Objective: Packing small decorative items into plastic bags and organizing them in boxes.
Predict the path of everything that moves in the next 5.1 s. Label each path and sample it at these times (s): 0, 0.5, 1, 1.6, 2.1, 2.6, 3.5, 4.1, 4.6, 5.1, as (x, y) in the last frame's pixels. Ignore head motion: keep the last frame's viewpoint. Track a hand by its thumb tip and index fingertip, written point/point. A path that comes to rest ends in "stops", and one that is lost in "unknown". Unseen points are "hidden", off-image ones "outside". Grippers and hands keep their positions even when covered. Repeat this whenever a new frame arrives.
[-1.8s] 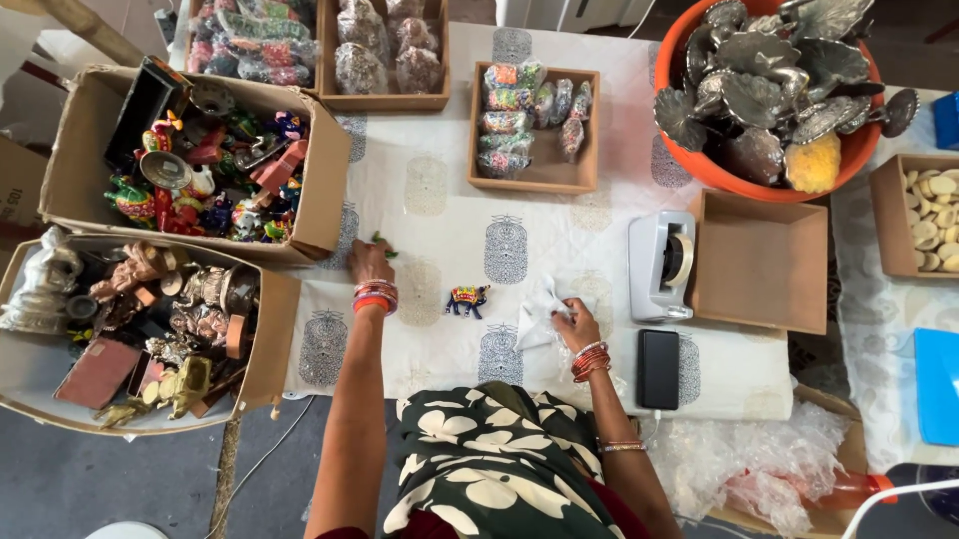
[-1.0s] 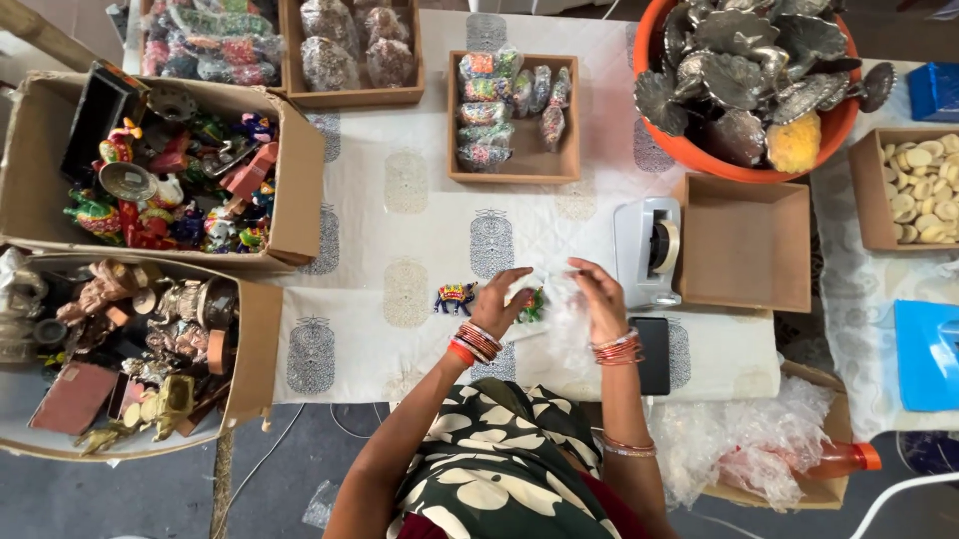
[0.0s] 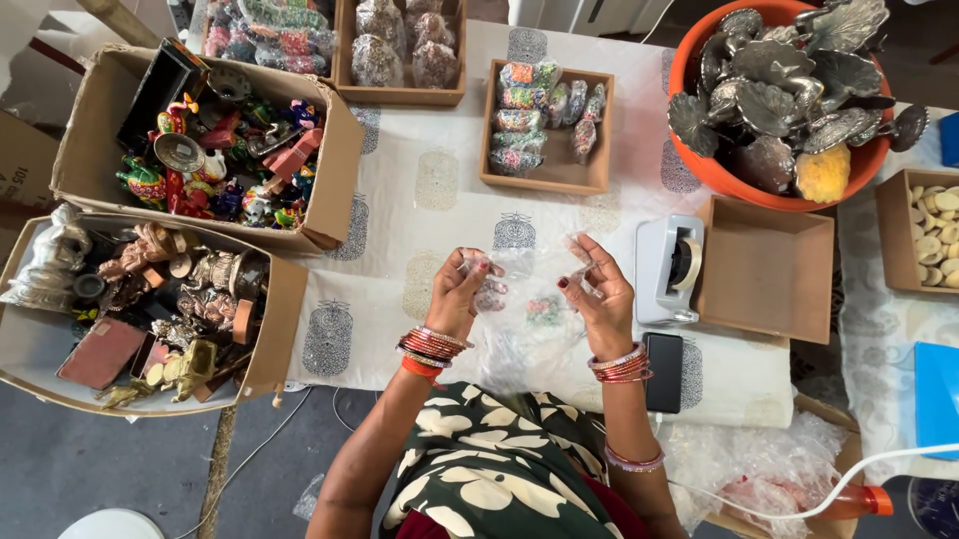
painted dark blue elephant figurine: (489, 295) (489, 295) (489, 295) (489, 295) (478, 292) (478, 295) (479, 294) (501, 296) (499, 319) (508, 283)
clear plastic wrap: (527, 307) (494, 275) (469, 280) (473, 283) (486, 290) (489, 292) (504, 309) (516, 303) (512, 320) (533, 269)
left hand: (485, 267)/(485, 262) (458, 239)/(457, 234) (446, 244)/(433, 237) (454, 251)/(438, 233) (480, 301)/(485, 269) (478, 309)/(475, 276) (465, 312)/(474, 279) (476, 313)/(500, 282) (481, 345)/(505, 309) (516, 274)/(513, 281)
right hand: (561, 283)/(582, 238) (519, 275)/(549, 224) (485, 283)/(509, 244) (491, 287)/(518, 246) (505, 282)/(524, 248) (506, 285)/(524, 250) (526, 292)/(550, 249) (513, 316)/(525, 271) (529, 321)/(525, 309) (608, 281)/(615, 268)

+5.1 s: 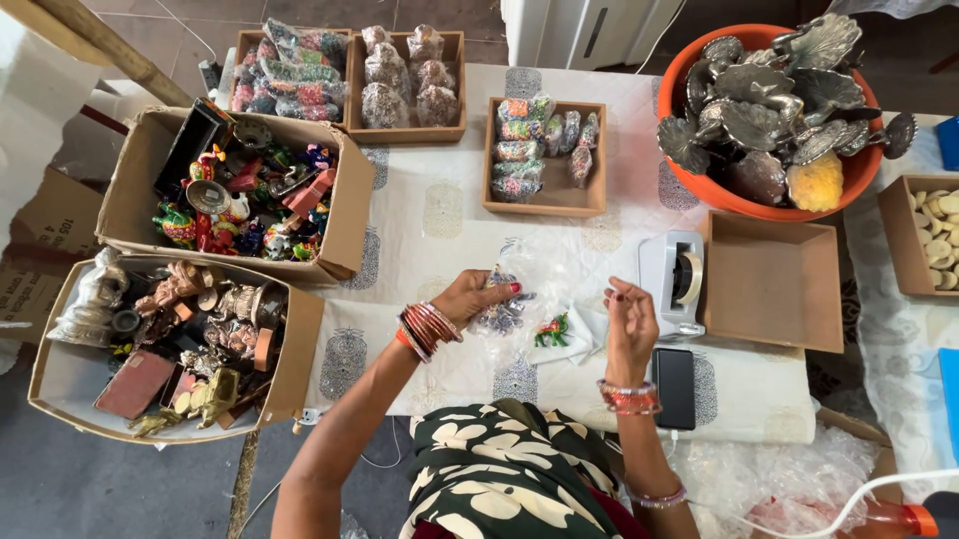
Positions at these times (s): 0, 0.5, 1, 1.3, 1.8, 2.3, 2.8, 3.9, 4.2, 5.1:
painted dark blue elephant figurine: (503, 304) (512, 306) (516, 313) (514, 314) (520, 317) (528, 340) (529, 334) (540, 357) (545, 379) (567, 325)
clear plastic wrap: (532, 292) (534, 309) (538, 314) (533, 322) (556, 327) (565, 334) (560, 332) (549, 361) (552, 379) (569, 335)
left hand: (515, 297)/(513, 305) (522, 296)/(520, 303) (524, 302)/(531, 290) (520, 298)/(527, 301) (538, 343)/(540, 303) (542, 372)/(548, 320) (544, 365)/(543, 321) (544, 385)/(560, 342) (536, 409)/(568, 374) (554, 361)/(553, 312)
right hand: (604, 300)/(611, 287) (552, 325)/(556, 320) (558, 319)/(557, 314) (566, 336)/(594, 301) (600, 339)/(585, 322) (589, 344)/(569, 298) (583, 324)/(583, 311) (569, 341)/(545, 327) (574, 345)/(526, 314) (574, 331)/(580, 302)

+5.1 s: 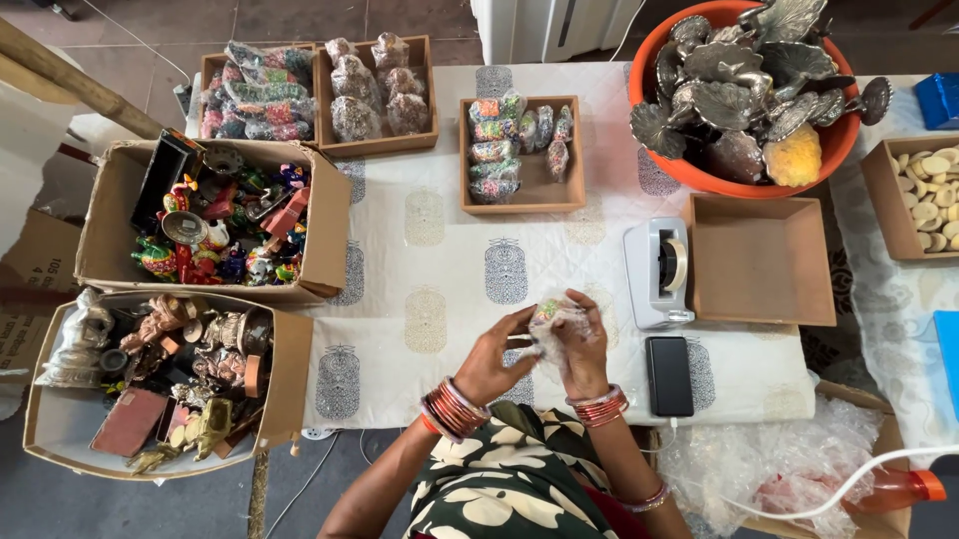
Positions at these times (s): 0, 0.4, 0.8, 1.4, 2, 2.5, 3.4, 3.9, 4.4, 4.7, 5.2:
painted dark blue elephant figurine: (551, 319) (544, 320) (530, 319) (524, 322) (526, 336) (527, 336) (522, 323) (523, 321) (525, 325) (533, 334) (538, 339)
clear plastic wrap: (554, 329) (550, 326) (537, 332) (533, 328) (532, 336) (533, 336) (535, 327) (538, 328) (539, 331) (537, 341) (538, 345)
left hand: (540, 357)/(535, 308) (523, 322)/(539, 309) (514, 316)/(526, 310) (522, 325)/(516, 300) (515, 318)/(520, 307) (515, 317)/(521, 309) (529, 330)/(515, 304) (542, 327)/(518, 306) (542, 328)/(519, 309) (533, 325)/(520, 312) (527, 320)/(528, 312)
right hand: (558, 325)/(563, 294) (542, 335)/(582, 300) (593, 319)/(595, 291) (564, 323)/(563, 312) (569, 318)/(566, 306) (568, 338)/(577, 307) (569, 324)/(572, 317) (587, 315)/(588, 310) (575, 315)/(582, 306) (573, 313)/(584, 308) (585, 315)/(594, 302)

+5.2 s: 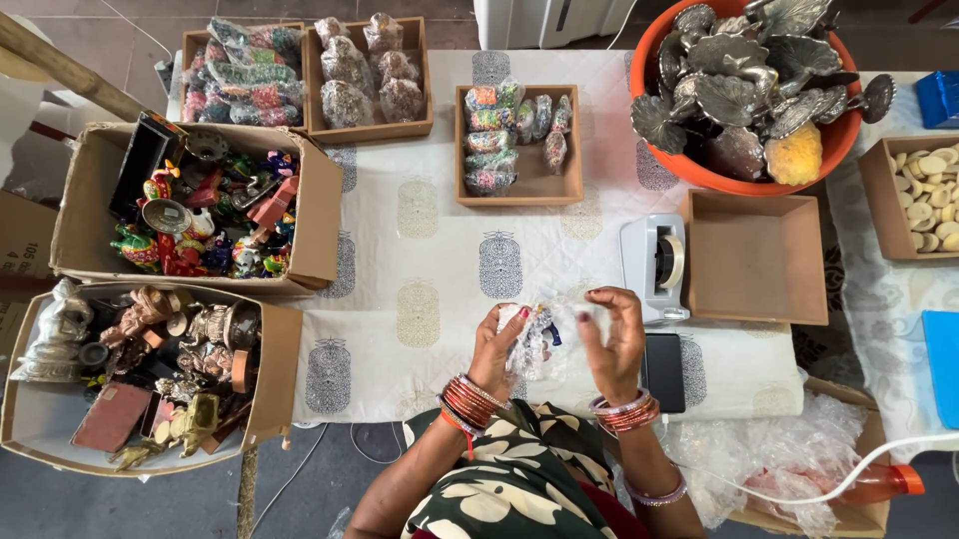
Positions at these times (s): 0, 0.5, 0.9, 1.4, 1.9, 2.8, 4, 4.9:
painted dark blue elephant figurine: (536, 334) (538, 335) (547, 336) (538, 330) (525, 319) (526, 311) (524, 304) (539, 324)
clear plastic wrap: (536, 340) (538, 340) (548, 342) (551, 341) (543, 325) (535, 317) (528, 310) (542, 327)
left hand: (525, 315)/(526, 306) (528, 317)/(530, 313) (531, 319)/(536, 315) (549, 334)/(531, 316) (553, 330)/(516, 295) (556, 323)/(510, 279) (551, 329)/(505, 277) (543, 354)/(541, 291)
right hand: (585, 311)/(594, 298) (571, 310)/(582, 303) (578, 306)/(587, 303) (611, 297)/(598, 301) (568, 334)/(574, 302) (569, 331)/(573, 307) (577, 341)/(577, 313) (567, 330)/(563, 315)

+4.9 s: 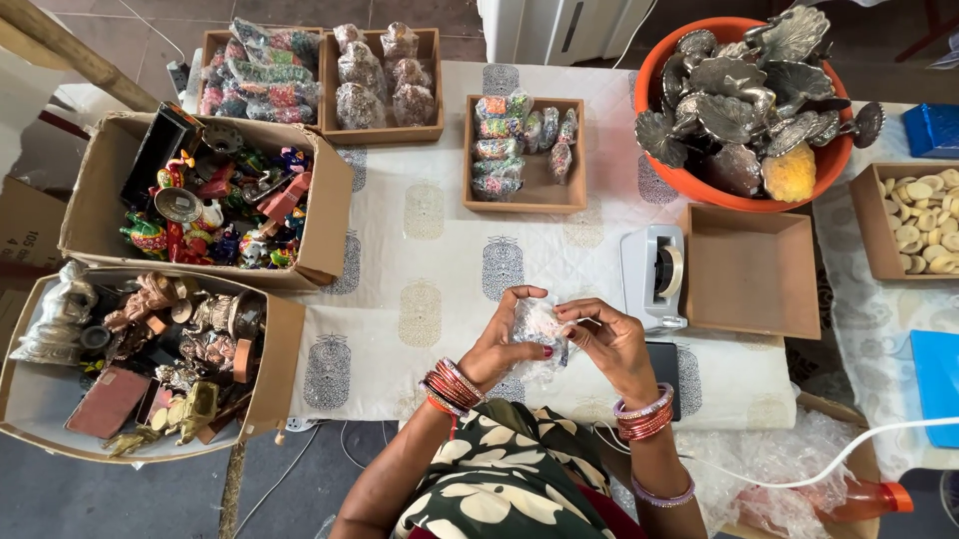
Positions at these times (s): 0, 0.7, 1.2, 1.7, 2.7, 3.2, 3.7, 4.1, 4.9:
painted dark blue elephant figurine: (539, 325) (548, 343) (548, 352) (545, 342) (542, 332) (529, 315) (533, 326) (538, 321) (546, 326)
clear plastic wrap: (542, 328) (548, 347) (548, 355) (542, 347) (542, 335) (533, 332) (536, 335) (547, 328) (550, 329)
left hand: (542, 355)/(542, 293) (556, 374)/(558, 313) (553, 385)/(560, 326) (549, 372)/(544, 317) (558, 356)/(553, 308) (535, 324)/(537, 285) (540, 347)/(519, 322) (537, 329)/(538, 287) (537, 320)/(550, 316)
right hand: (566, 332)/(563, 318) (572, 345)/(577, 318) (565, 342)/(571, 312) (568, 405)/(590, 344) (570, 314)/(578, 296) (557, 317)/(566, 294) (531, 329)/(553, 285) (580, 330)/(587, 294) (565, 328)/(580, 322)

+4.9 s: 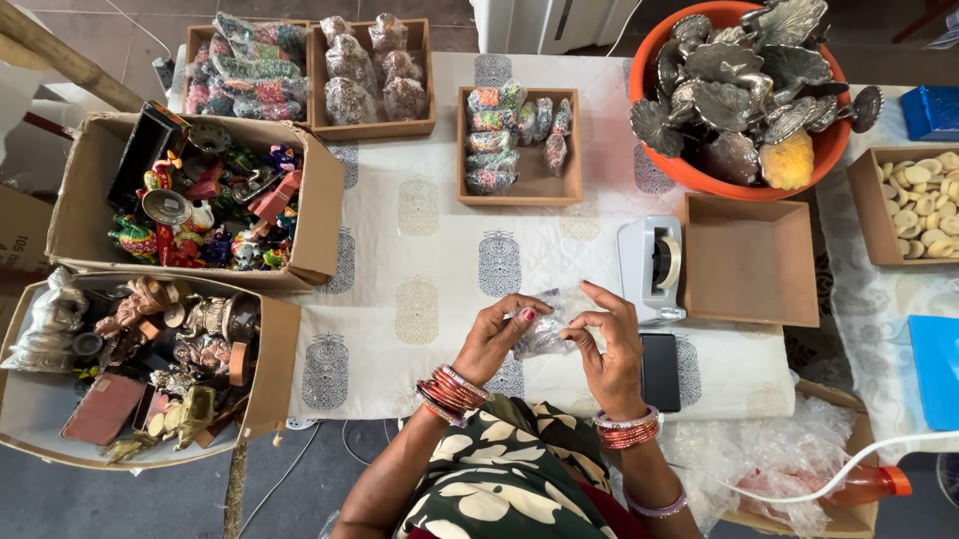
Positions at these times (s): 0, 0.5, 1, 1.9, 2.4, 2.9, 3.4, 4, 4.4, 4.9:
left hand: (535, 317)/(548, 313) (538, 323)/(561, 313) (529, 314)/(551, 315) (507, 315)/(550, 309) (542, 331)/(540, 316) (524, 314)/(522, 303) (539, 328)/(531, 279) (538, 321)/(534, 295) (543, 317)/(533, 298) (548, 323)/(525, 293)
right hand: (564, 325)/(578, 319) (560, 333)/(573, 329) (561, 340)/(573, 338) (575, 328)/(596, 306) (563, 325)/(587, 295) (615, 353)/(576, 300) (552, 348)/(561, 304) (566, 331)/(581, 310) (566, 328)/(573, 311) (577, 335)/(574, 298)

